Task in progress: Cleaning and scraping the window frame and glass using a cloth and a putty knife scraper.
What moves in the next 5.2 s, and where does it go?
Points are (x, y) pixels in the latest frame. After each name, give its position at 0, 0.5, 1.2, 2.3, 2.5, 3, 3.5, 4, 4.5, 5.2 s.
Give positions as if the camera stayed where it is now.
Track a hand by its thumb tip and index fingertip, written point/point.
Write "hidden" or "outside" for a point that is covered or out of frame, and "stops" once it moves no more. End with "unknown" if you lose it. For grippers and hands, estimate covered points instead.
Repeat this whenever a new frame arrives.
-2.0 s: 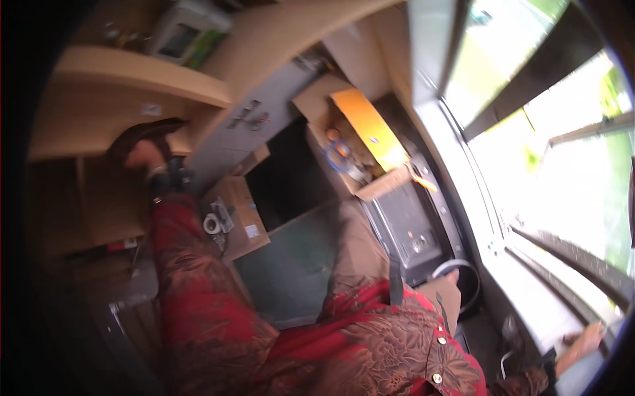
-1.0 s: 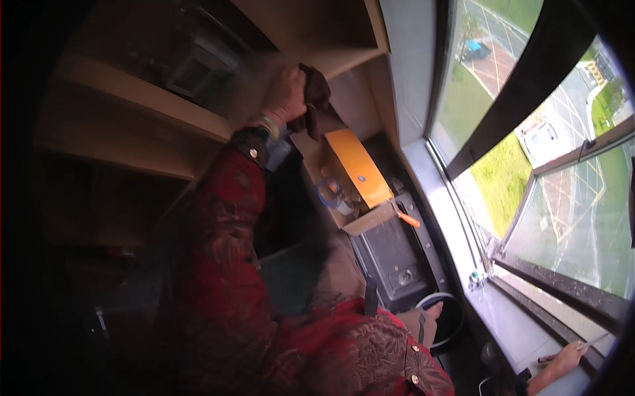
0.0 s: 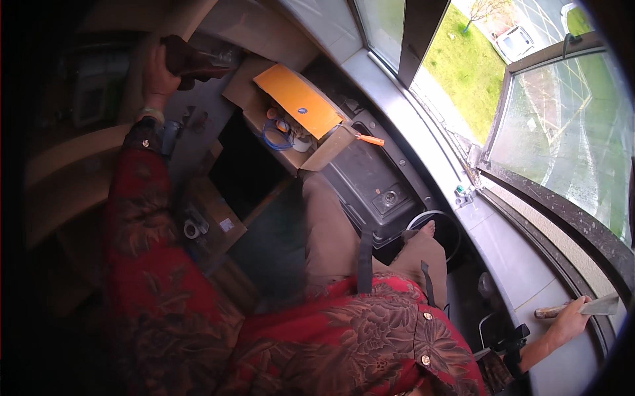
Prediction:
putty knife scraper: (589, 308) (588, 306) (587, 309) (585, 305) (585, 310) (584, 291) (586, 281) (588, 279) (593, 282) (590, 274)
left hand: (175, 67)/(165, 42) (174, 70)/(162, 45) (177, 70)/(164, 45) (180, 70)/(165, 47) (185, 70)/(170, 45) (180, 79)/(166, 56) (166, 56)/(176, 39) unknown
right hand: (585, 296)/(584, 296) (583, 296)/(581, 296) (581, 297)/(581, 296) (578, 295)/(580, 293) (578, 300)/(580, 299) (576, 289)/(579, 292) (573, 285)/(575, 289) (579, 281)/(580, 279) (583, 292)/(574, 289) (578, 277)/(578, 279)

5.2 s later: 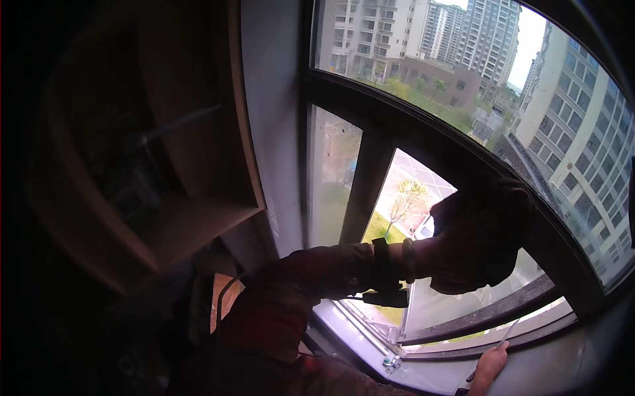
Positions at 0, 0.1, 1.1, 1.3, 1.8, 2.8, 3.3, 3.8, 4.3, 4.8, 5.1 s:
dark brown cloth: (486, 233) (509, 218) (546, 96) (585, 123) (361, 14) (622, 171) (627, 194) (624, 178) (612, 161) (557, 149) (503, 213)
putty knife scraper: (506, 337) (504, 331) (501, 330) (500, 327) (497, 341) (488, 373) (493, 387) outside outside (583, 356) hidden
left hand: (498, 239)/(508, 219) (513, 238)/(524, 218) (581, 96)/(577, 70) (604, 128)/(603, 115) outside unknown
right hand: (496, 347)/(499, 347) (496, 348)/(497, 348) (486, 349)/(483, 347) (483, 346)/(481, 344) (489, 347)/(487, 345) (477, 379)/(473, 377) (482, 389)/(480, 385) (493, 394)/(485, 389) outside/(491, 391) (565, 377)/(556, 362) unknown

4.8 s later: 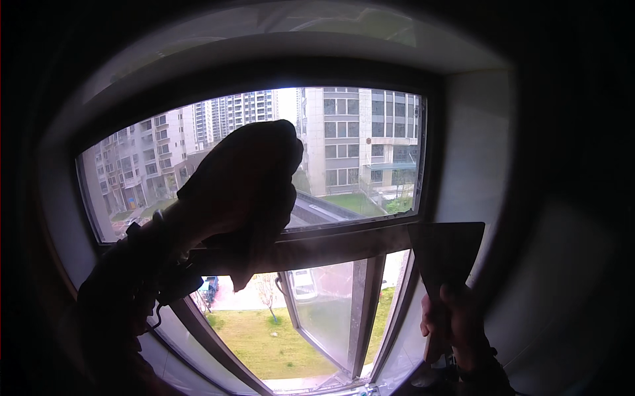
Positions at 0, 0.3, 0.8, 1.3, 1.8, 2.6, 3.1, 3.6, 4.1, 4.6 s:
dark brown cloth: (256, 193) (259, 262) (261, 260) (259, 260) (260, 260) (350, 152) (333, 161) (382, 160) (396, 242) (371, 258)
putty knife scraper: (444, 262) (421, 142) (406, 109) (403, 102) (411, 100) (427, 273) (429, 284) (431, 296) (439, 317) (449, 312)
left hand: (282, 175)/(287, 143) (270, 264)/(282, 251) (266, 267)/(293, 239) (272, 266)/(287, 250) (281, 268)/(294, 248) (393, 115)/(394, 99) (389, 124)/(384, 98) (414, 105)/(419, 85) (426, 233)/(435, 222) (372, 257)/(378, 238)
right hand: (443, 288)/(424, 290) (445, 184)/(416, 189) (404, 131)/(391, 119) (403, 124)/(398, 129) (411, 125)/(403, 120) (426, 295)/(416, 289) (436, 306)/(428, 300) (431, 322)/(421, 318) (441, 336)/(434, 334) (441, 333)/(435, 331)

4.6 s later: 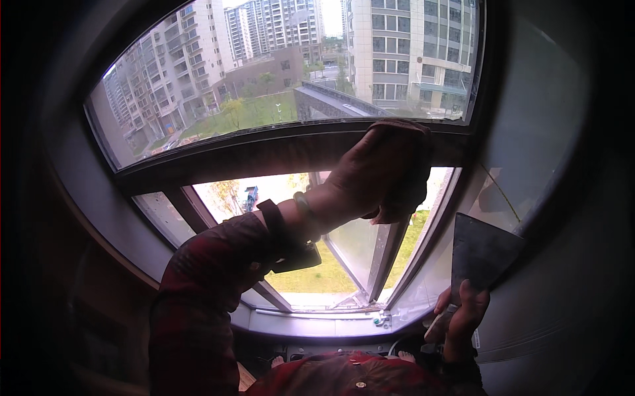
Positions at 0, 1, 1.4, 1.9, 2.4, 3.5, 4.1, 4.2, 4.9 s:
dark brown cloth: (401, 168) (168, 200) (171, 203) (172, 202) (166, 204) (176, 197) (244, 193) (294, 184) (448, 168)
putty knife scraper: (480, 257) (463, 177) (437, 149) (393, 126) (421, 123) (467, 0) (436, 241) (443, 249) (463, 261)
left hand: (402, 168)/(412, 144) (160, 183)/(148, 165) (144, 176)/(140, 169) (144, 175)/(145, 173) (135, 179)/(139, 181) (155, 171)/(149, 163) (245, 176)/(233, 138) (299, 170)/(298, 131) (448, 166)/(461, 138)
right hand: (466, 281)/(460, 277) (443, 201)/(438, 222) (434, 183)/(418, 187) (405, 147)/(394, 158) (439, 143)/(424, 152) (481, 32)/(457, 28) (435, 262)/(424, 260) (442, 271)/(430, 268) (452, 295)/(447, 295)

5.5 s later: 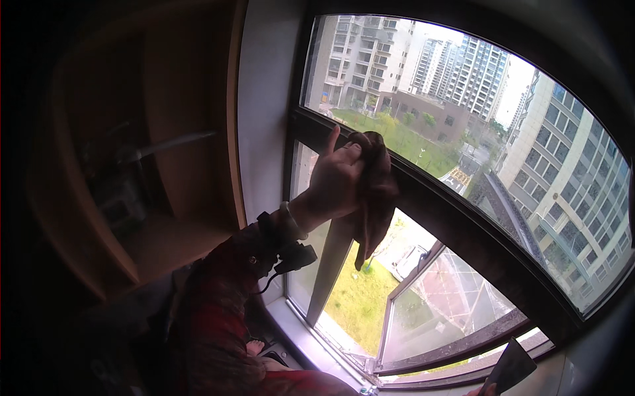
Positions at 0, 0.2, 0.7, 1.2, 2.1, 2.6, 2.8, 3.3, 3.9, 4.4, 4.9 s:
dark brown cloth: (374, 188) (314, 143) (314, 56) (334, 70) (362, 83) (496, 158) (465, 134) (342, 35) (427, 86) (342, 68) (343, 30)
putty knife scraper: (510, 368) (508, 356) (496, 337) (495, 354) (490, 357) (489, 357) (488, 352) (489, 357) (491, 354) (494, 357) (484, 371)
left hand: (380, 184)/(380, 147) (324, 123)/(321, 115) (331, 47)/(327, 47) (344, 61)/(341, 62) (370, 43)/(368, 39) (495, 131)/(495, 126) (480, 146)/(480, 142) (352, 32)/(349, 28) (454, 65)/(453, 58) (337, 57)/(335, 51) (348, 38)/(347, 33)
right hand: (488, 388)/(467, 395) (487, 378)/(466, 385) (480, 366)/(467, 371) (478, 372)/(463, 377) (476, 379)/(457, 389) (475, 373)/(463, 378) (473, 366)/(461, 372) (471, 376)/(458, 382) (474, 373)/(463, 378) (479, 375)/(471, 378) (468, 383)/(456, 388)

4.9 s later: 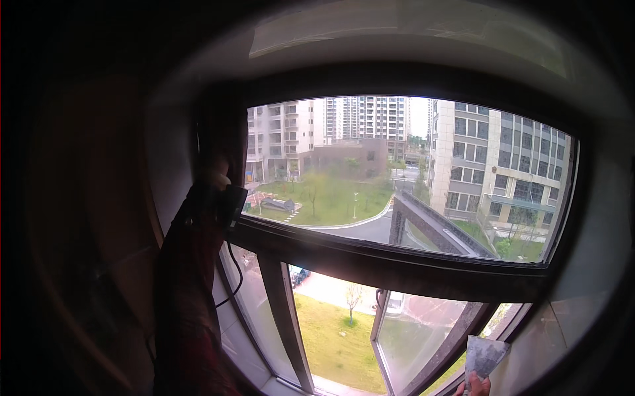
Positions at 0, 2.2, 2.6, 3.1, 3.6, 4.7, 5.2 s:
dark brown cloth: (224, 129) (539, 205) (513, 206) (294, 242) (394, 280) (372, 321) (320, 347)
putty knife scraper: (483, 359) (474, 375) (473, 381) (479, 380) (477, 380) (499, 335) (509, 313)
left hand: (230, 135)/(228, 130) (569, 171)/(569, 156) (527, 192)/(527, 175) (318, 241)/(303, 239) (420, 283)/(411, 275) (378, 317)/(384, 298) (329, 342)/(314, 313)
right hand: (474, 376)/(465, 385) (474, 392)/outside (470, 395)/(465, 393) (475, 394)/(470, 393) (473, 394)/(468, 393) (499, 357)/(489, 353) (507, 331)/(497, 333)

